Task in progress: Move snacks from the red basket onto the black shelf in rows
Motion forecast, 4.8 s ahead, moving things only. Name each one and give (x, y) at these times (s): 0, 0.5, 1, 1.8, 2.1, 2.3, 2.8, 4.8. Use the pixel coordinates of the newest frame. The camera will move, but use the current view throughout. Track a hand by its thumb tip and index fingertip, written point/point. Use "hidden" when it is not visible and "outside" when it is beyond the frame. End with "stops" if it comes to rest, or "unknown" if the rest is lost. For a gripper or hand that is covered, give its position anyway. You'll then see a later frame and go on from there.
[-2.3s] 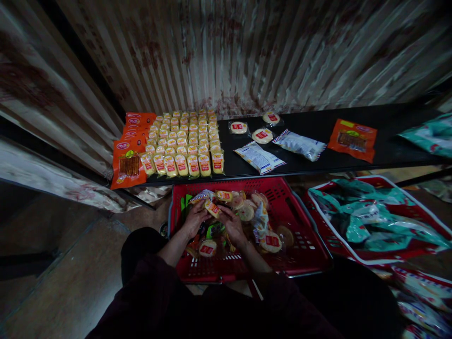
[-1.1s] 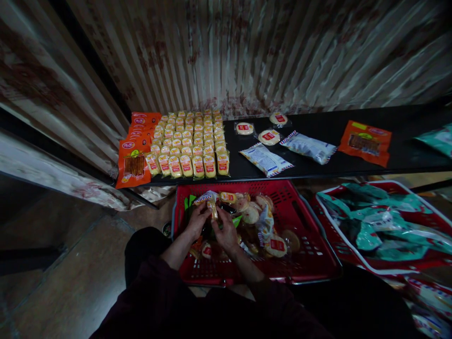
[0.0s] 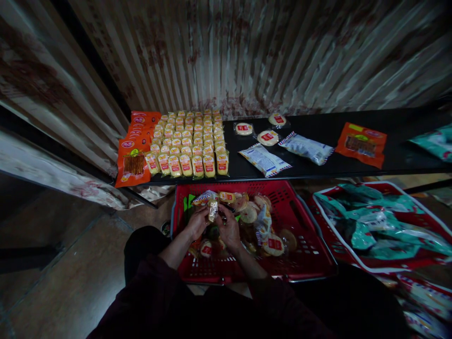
small yellow wrapped cake with red label: (213, 211) (216, 210) (226, 211) (225, 203) (218, 217) (219, 222) (222, 230) (190, 231)
left hand: (213, 209)/(213, 208) (218, 213)/(215, 202) (227, 223)/(224, 205) (223, 210)/(219, 199) unknown
right hand: (217, 216)/(216, 207) (224, 214)/(219, 208) (227, 212)/(223, 206) (227, 207)/(224, 199) (221, 223)/(216, 216) (219, 226)/(216, 220) (224, 236)/(219, 231) unknown

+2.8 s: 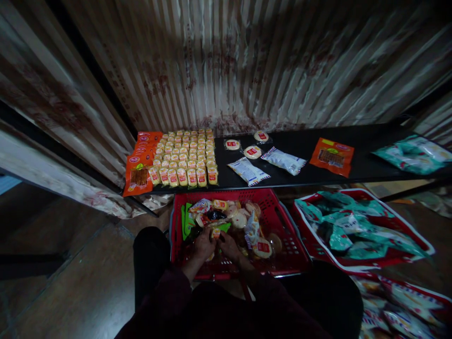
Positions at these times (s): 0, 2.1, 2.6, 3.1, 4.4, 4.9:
small yellow wrapped cake with red label: (215, 234) (187, 235) (183, 233) (201, 225) (212, 222) (216, 215)
left hand: (213, 240)/(213, 228) (184, 240)/(187, 229) (182, 234)/(184, 228) (201, 227)/(199, 224) (213, 229)/(210, 223) (215, 222)/(211, 212)

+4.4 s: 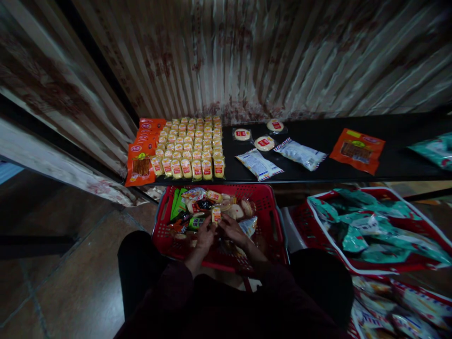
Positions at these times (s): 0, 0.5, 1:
small yellow wrapped cake with red label: (216, 216) (221, 209) (230, 200)
left hand: (217, 223)/(214, 216) (219, 216)/(215, 205) (228, 208)/(226, 197)
right hand: (217, 220)/(215, 215) (224, 213)/(222, 206) (233, 206)/(231, 196)

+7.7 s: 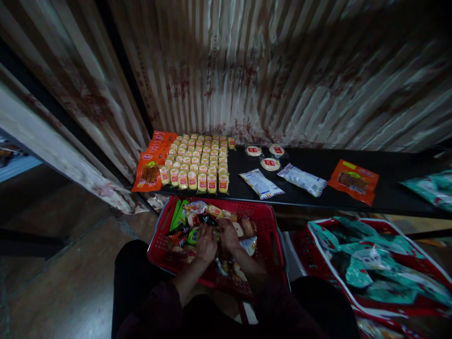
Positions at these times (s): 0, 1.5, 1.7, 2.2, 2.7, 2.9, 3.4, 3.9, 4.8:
small yellow wrapped cake with red label: hidden (222, 237) (220, 239) (219, 237) (215, 234) (213, 236) (212, 240) (211, 240) (220, 238)
left hand: (213, 234)/(214, 229) (218, 244)/(217, 233) (217, 243)/(217, 233) (215, 243)/(216, 234) (217, 241)/(214, 234) (214, 238)/(214, 235) (210, 240)/(210, 238) (210, 240)/(210, 234) (216, 244)/(216, 238)
right hand: (221, 227)/(216, 220) (223, 244)/(219, 234) (224, 249)/(220, 236) (222, 246)/(218, 235) (218, 248)/(217, 234) (218, 248)/(215, 236) (219, 248)/(215, 236) (218, 248)/(215, 237) (217, 246)/(216, 240)

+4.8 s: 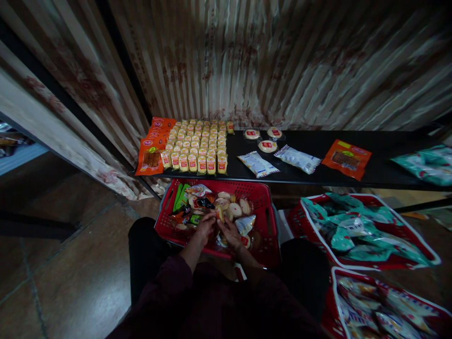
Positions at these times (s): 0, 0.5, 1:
small yellow wrapped cake with red label: (220, 215) (221, 214) (225, 207)
right hand: (218, 220)/(217, 217) (220, 220)/(220, 213) (226, 213)/(227, 206)

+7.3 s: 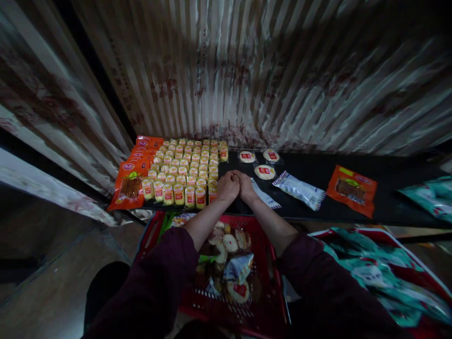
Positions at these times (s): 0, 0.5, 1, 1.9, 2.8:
small yellow wrapped cake with red label: hidden (223, 207) (223, 207) (221, 200) (213, 198)
left hand: (234, 177)/(236, 175) (225, 229)/(230, 230) (216, 219)/(214, 210) (216, 208)/(221, 204) (213, 210)/(210, 197)

